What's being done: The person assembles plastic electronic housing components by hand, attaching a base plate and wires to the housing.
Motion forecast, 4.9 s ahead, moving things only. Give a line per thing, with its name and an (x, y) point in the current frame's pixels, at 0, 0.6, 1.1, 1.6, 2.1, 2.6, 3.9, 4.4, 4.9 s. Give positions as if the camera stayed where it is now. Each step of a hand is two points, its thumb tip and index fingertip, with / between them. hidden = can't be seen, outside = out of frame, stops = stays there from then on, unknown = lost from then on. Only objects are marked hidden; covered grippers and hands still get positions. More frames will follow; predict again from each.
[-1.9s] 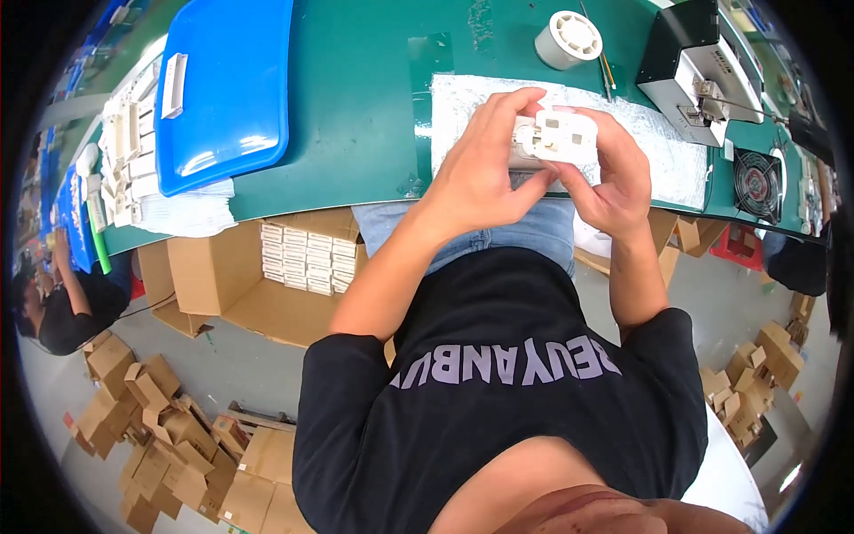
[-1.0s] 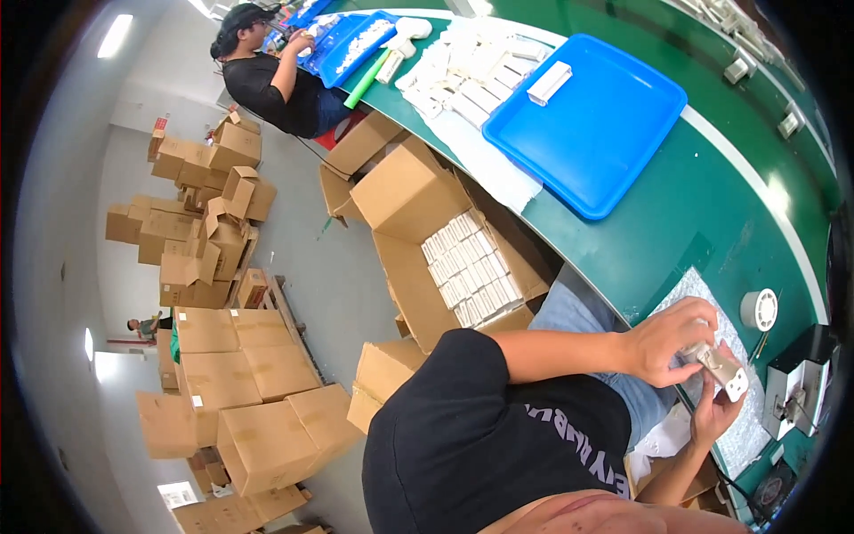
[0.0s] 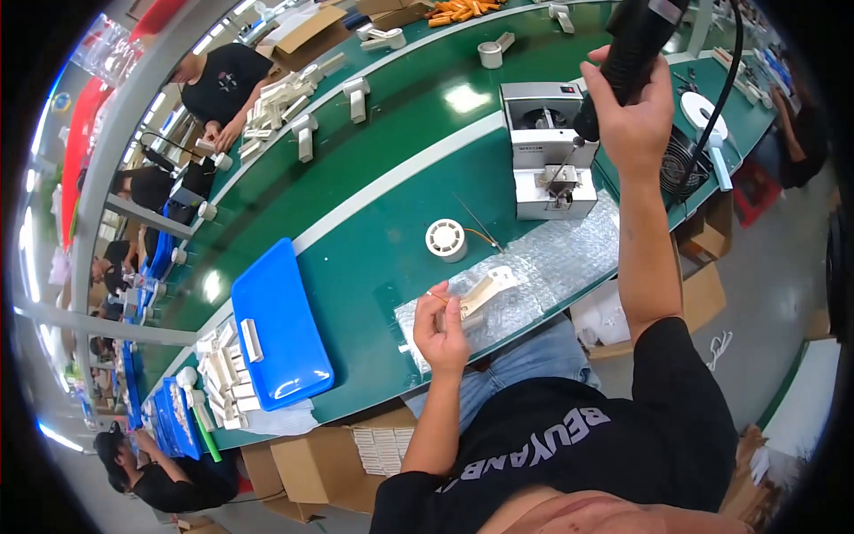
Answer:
black electric screwdriver: (627, 56) (569, 101) (577, 167) (526, 178) (517, 196) (614, 96) hidden (630, 224) hidden
right hand: (589, 76)/(628, 43) outside (434, 99)/(418, 77) (385, 158)/(366, 140) (396, 161)/(353, 150) (610, 30)/(606, 4) unknown

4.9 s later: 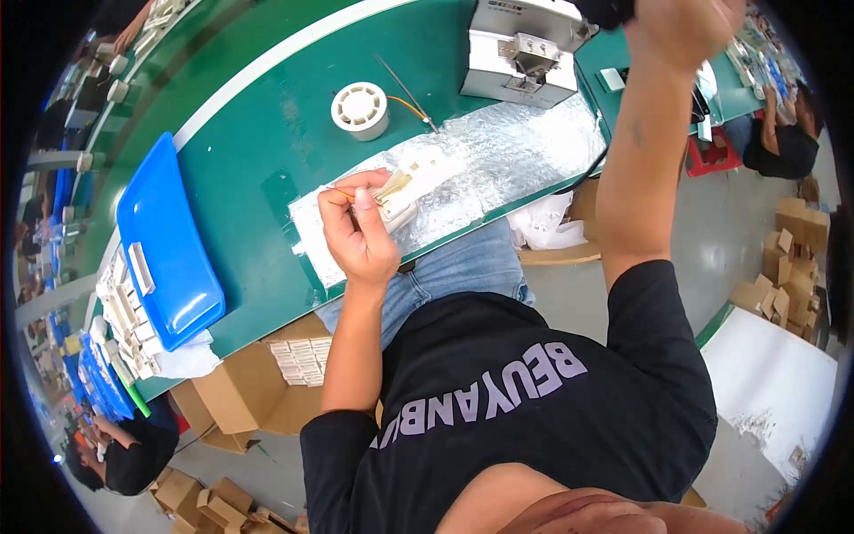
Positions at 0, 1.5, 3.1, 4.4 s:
white handheld fan assembly: (407, 190) (461, 175) outside outside
round white fan head with wires: (360, 111) (360, 111) (289, 101) (291, 92)
white plastic handle housing: (140, 268) (140, 268) (140, 268) (202, 272)
left hand: (363, 191)/(368, 195) (386, 182)/(391, 182) (310, 62)/(308, 66) (330, 62)/(320, 60)

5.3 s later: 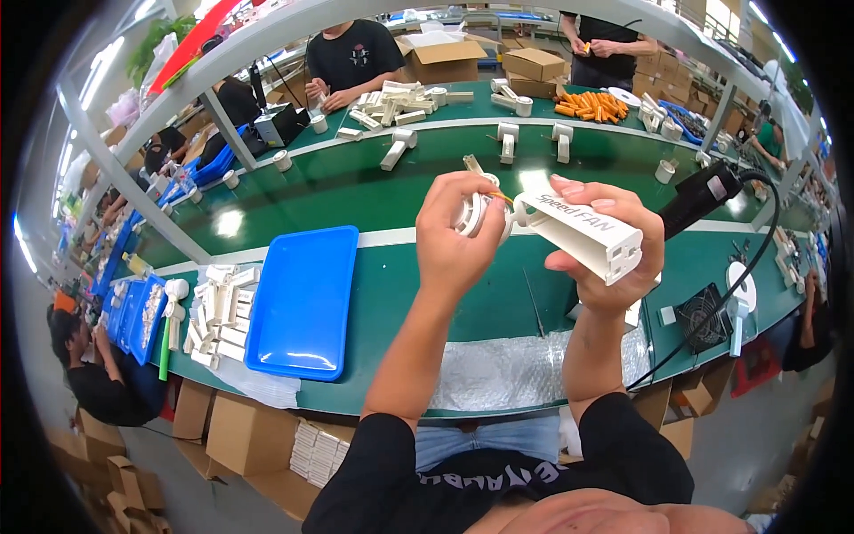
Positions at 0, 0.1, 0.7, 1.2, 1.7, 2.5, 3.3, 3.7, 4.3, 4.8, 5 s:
black electric screwdriver: (697, 198) (697, 198) (697, 198) (697, 198) (697, 198) (697, 198) (697, 198) (707, 277) (654, 272) (631, 284) (627, 295)
round white fan head with wires: (480, 215) (478, 218) (461, 226) (458, 228) (482, 232) (494, 365) (513, 375) (510, 370) (513, 373) stops
white plastic handle housing: (580, 234) (578, 223) (564, 196) (557, 224) (560, 217) (513, 342) (523, 356) (532, 351) (533, 357) (546, 356) (549, 354)
left hand: (496, 202)/(492, 191) (493, 205)/(491, 194) (506, 237)/(486, 191) (512, 283)/(482, 189) (515, 248)/(516, 186) (510, 364)/(505, 343) (499, 351)/(500, 349) (506, 354)/(503, 350) (497, 350)/(495, 350) (501, 346)/(500, 347) (502, 346)/(501, 347)
right hand: (545, 277)/(604, 199) (545, 269)/(602, 192) (544, 224)/(594, 172) (512, 263)/(587, 196) (502, 249)/(591, 195) (500, 367)/(522, 329) (654, 260)/(687, 245) (702, 262)/(724, 234) (690, 212)/(703, 182) (633, 252)/(629, 210) (632, 260)/(622, 220)

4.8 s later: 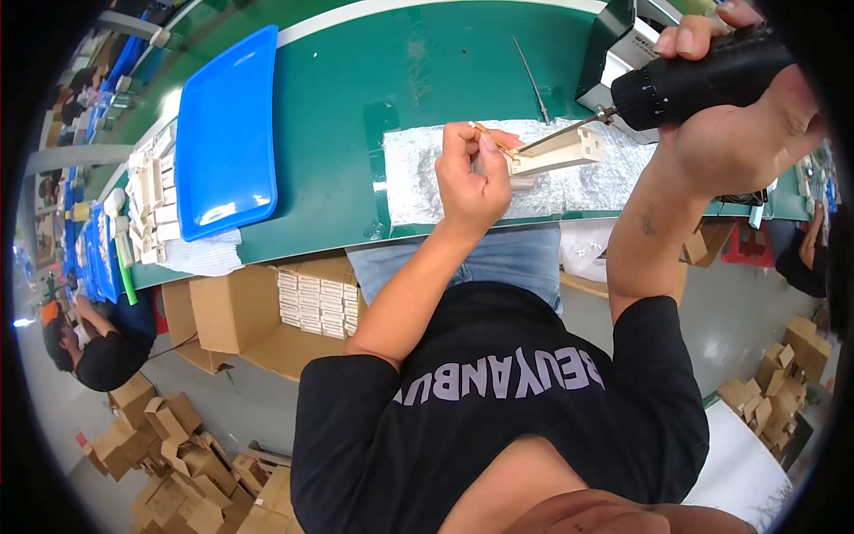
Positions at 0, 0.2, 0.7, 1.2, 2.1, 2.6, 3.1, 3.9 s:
black electric screwdriver: (707, 76) (692, 88) (684, 102) (795, 146) (726, 114) (714, 111) (701, 135) (756, 83)
round white fan head with wires: (514, 179) (516, 180) (513, 182) (518, 176) (522, 177) (524, 177) (522, 181) (536, 182)
white plastic handle housing: (554, 154) (559, 152) (560, 157) (536, 141) (559, 142) (568, 150) (567, 159) (549, 155)
left hand: (488, 135)/(486, 137) (490, 135)/(489, 136) (494, 136)/(489, 136) (492, 137)/(498, 145) (507, 134)/(508, 149) (513, 136)/(511, 149) (514, 137)/(514, 152) (497, 143)/(503, 147)

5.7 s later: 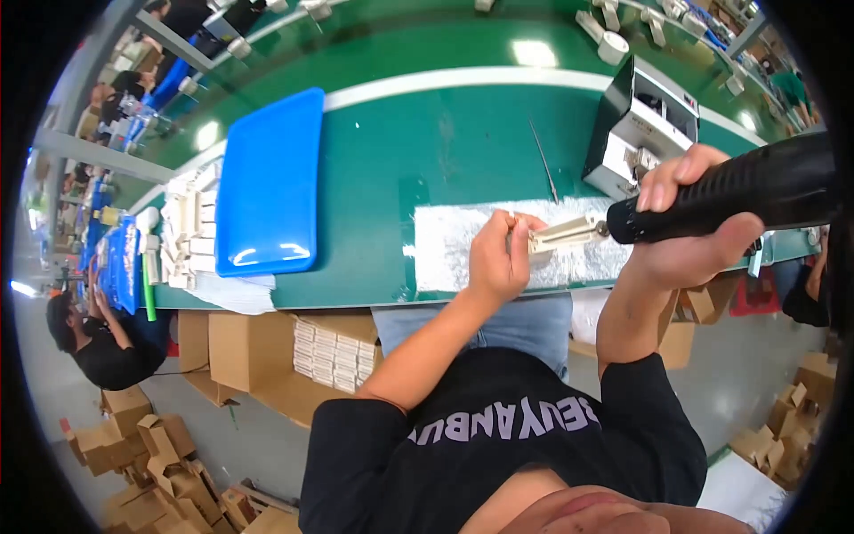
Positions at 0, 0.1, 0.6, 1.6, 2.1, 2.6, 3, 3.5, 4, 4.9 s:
black electric screwdriver: (727, 194) (752, 207) (806, 234) (772, 163) (772, 132) (782, 128) stops
round white fan head with wires: (536, 258) (551, 259) (492, 199) (487, 5) stops
white plastic handle housing: (563, 235) (582, 238) (477, 137) outside stops
round white fan head with wires: (318, 7) (318, 7) (318, 7) (318, 7) (318, 7) (318, 7) (318, 7) (318, 7) (318, 7) (406, 83)
left hand: (530, 222)/(532, 230) (534, 222)/(536, 229) (441, 167)/(456, 171) (432, 66)/(428, 61) (418, 80)/(425, 81) (407, 69)/(408, 75) (407, 70)/(412, 84) (408, 76)/(411, 84) (410, 74)/(398, 70) (410, 67)/(383, 73)
right hand: (780, 244)/(730, 136) (773, 250)/(782, 166) unknown

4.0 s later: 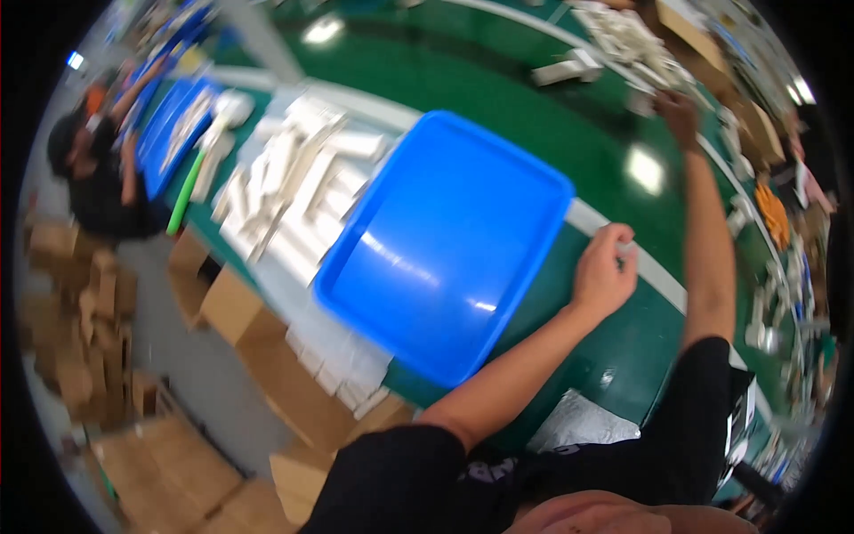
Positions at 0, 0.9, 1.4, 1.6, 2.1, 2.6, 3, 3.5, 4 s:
round white fan head with wires: (642, 101) (620, 243) (603, 230) (612, 231) (634, 241) (695, 338) (697, 352) (706, 373) (720, 365)
white plastic handle housing: hidden hidden (347, 190) (603, 241) (771, 453) (764, 478) (766, 457) (746, 484) (754, 476)
left hand: (634, 250)/(628, 235) (643, 250)/(618, 226) (624, 246)/(608, 216) (629, 249)/(618, 219) (686, 268)/(681, 253) (734, 409)/(755, 407) (726, 432)/(755, 423) (714, 467)/(760, 438) (718, 458)/(774, 431)
right hand: (658, 91)/(652, 96) (338, 198)/(305, 174) (373, 197)/(350, 175) (606, 261)/(604, 207) (756, 455)/(782, 453) unknown

